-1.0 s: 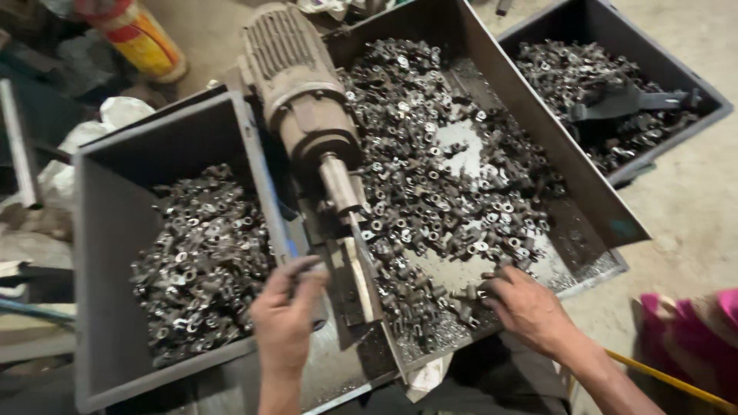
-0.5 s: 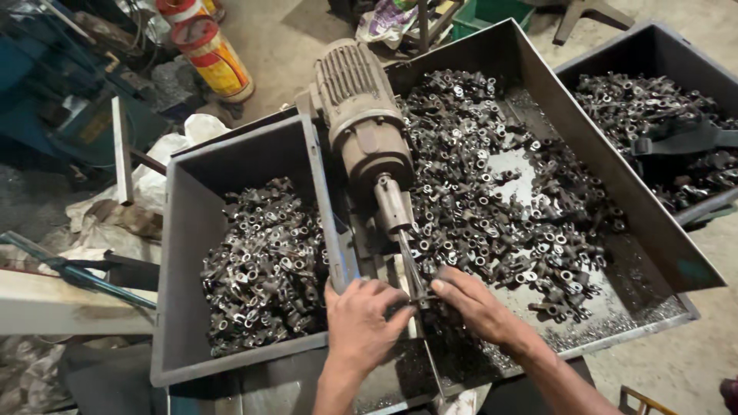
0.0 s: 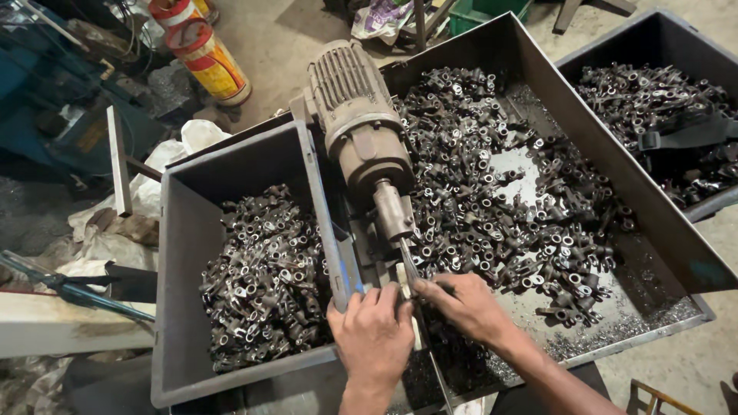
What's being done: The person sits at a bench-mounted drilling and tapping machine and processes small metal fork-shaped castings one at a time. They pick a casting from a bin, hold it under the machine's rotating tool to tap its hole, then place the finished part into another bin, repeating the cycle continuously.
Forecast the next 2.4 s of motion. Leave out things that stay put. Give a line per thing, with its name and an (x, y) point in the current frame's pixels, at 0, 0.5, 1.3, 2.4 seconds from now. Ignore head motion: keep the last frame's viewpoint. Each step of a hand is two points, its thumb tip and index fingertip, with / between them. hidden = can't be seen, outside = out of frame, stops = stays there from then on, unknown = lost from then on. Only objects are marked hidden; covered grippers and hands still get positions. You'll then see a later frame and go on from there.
small metal fork-shaped casting: (417, 288) (408, 269) (314, 283) hidden
small metal fork-shaped casting: hidden hidden (549, 315) (432, 299)
left hand: (409, 305)/(395, 297) (404, 293)/(398, 283) (315, 293)/(330, 284) (412, 312)/(401, 296)
right hand: (424, 284)/(428, 296) (418, 256)/(406, 286) (524, 325)/(536, 309) (443, 305)/(437, 283)

